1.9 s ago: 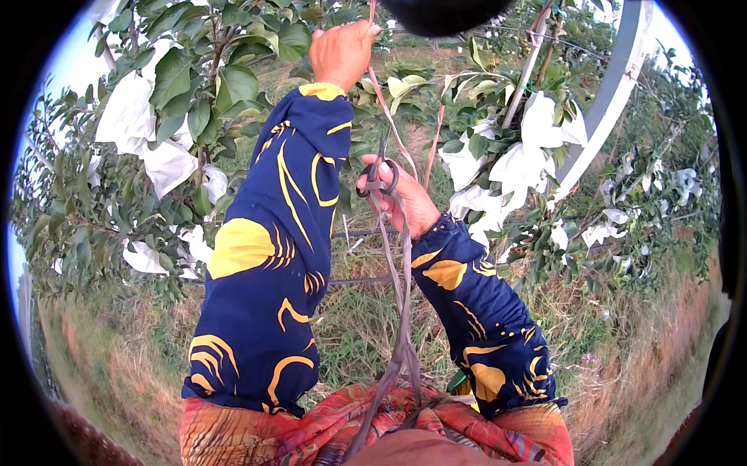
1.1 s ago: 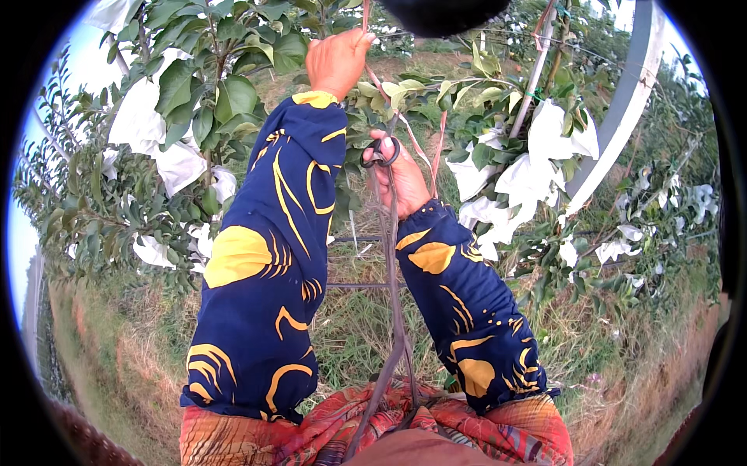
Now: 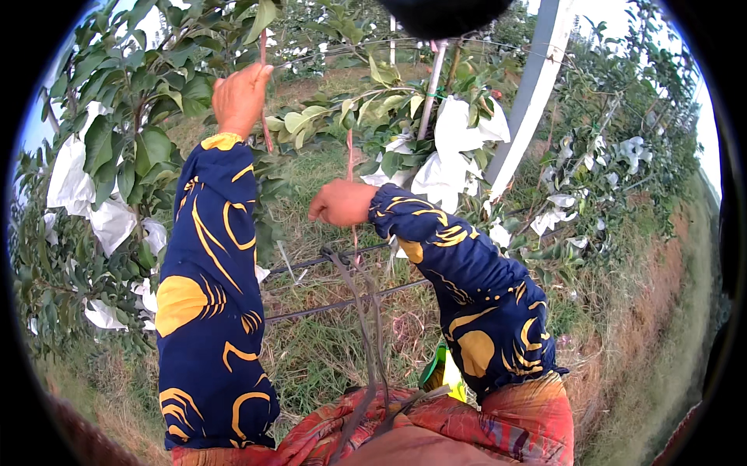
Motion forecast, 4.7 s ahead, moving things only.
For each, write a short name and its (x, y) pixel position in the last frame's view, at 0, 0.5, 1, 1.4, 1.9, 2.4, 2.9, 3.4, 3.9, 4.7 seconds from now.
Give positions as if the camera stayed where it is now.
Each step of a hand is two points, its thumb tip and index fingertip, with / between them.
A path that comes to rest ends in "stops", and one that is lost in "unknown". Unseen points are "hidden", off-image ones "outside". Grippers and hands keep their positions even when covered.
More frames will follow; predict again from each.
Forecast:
pink plastic tying ribbon: (264, 93) (256, 103) (267, 93) (266, 86) (269, 63) (258, 64) (282, 81) (282, 73) (292, 70) (299, 88)
left hand: (272, 68)/(262, 79) (266, 68)/(261, 65) (272, 78)/(269, 67) (269, 73)/(267, 66) (262, 68)/(260, 65) (255, 61)/(251, 58) (292, 96)/(284, 95) (299, 91)/(296, 90) (280, 72)/(281, 63) (283, 68)/(285, 62)
right hand: (325, 213)/(309, 213) (254, 46)/(262, 47) (271, 63)/(274, 61) (274, 62)/(276, 59) (277, 64)/(279, 63) (274, 68)/(277, 66) (277, 64)/(280, 62) (284, 71)/(279, 63) (287, 69)/(287, 51) (293, 111)/(301, 114)

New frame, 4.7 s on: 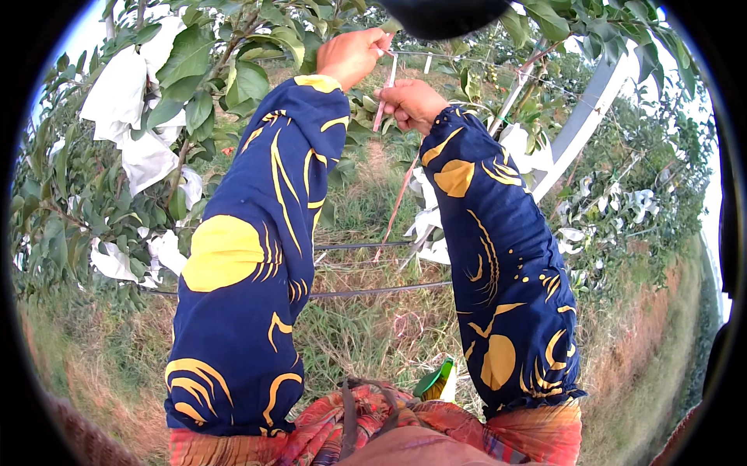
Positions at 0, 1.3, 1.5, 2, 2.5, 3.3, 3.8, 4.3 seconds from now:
pink plastic tying ribbon: (391, 75) (391, 47) (387, 52) (378, 64) (371, 69) hidden hidden hidden
left hand: (381, 50)/(381, 45) (379, 51)/(381, 43) (379, 50)/(382, 43) (376, 49)/(383, 44) (380, 51)/(387, 47) (302, 352)/(306, 345) (335, 385)/(338, 381) (343, 385)/(347, 383)
right hand: (379, 95)/(386, 99) (397, 40)/(389, 39) (391, 50)/(387, 50) (353, 85)/(348, 92) (351, 111)/(356, 111) (432, 331)/(431, 337) (435, 319)/(431, 324) (444, 330)/(441, 335)

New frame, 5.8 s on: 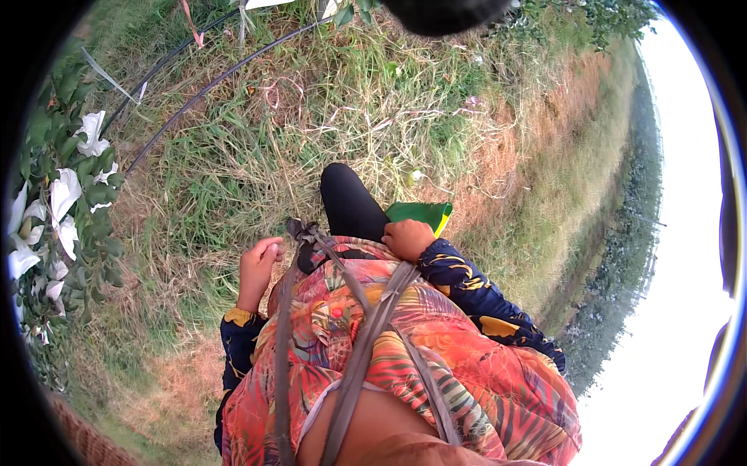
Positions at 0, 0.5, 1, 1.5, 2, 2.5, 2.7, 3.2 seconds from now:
short pink ribbon piece: (281, 94) (281, 94) (281, 94) (281, 98) (314, 104) (350, 137) (331, 141) (302, 171)
left hand: (273, 246)/(280, 241) (290, 206)/(296, 202) (310, 115)/(314, 117) (290, 116)/(288, 116) (338, 122)/(334, 111) (372, 175)/(375, 159) (359, 184)/(362, 174) (305, 179)/(314, 165)
right hand: (385, 239)/(392, 238) (395, 210)/(398, 213) (430, 195)/(432, 199) (461, 214)/(456, 213) (427, 150)/(423, 154) (372, 116)/(360, 120) (355, 128)/(345, 133) (318, 171)/(317, 166)

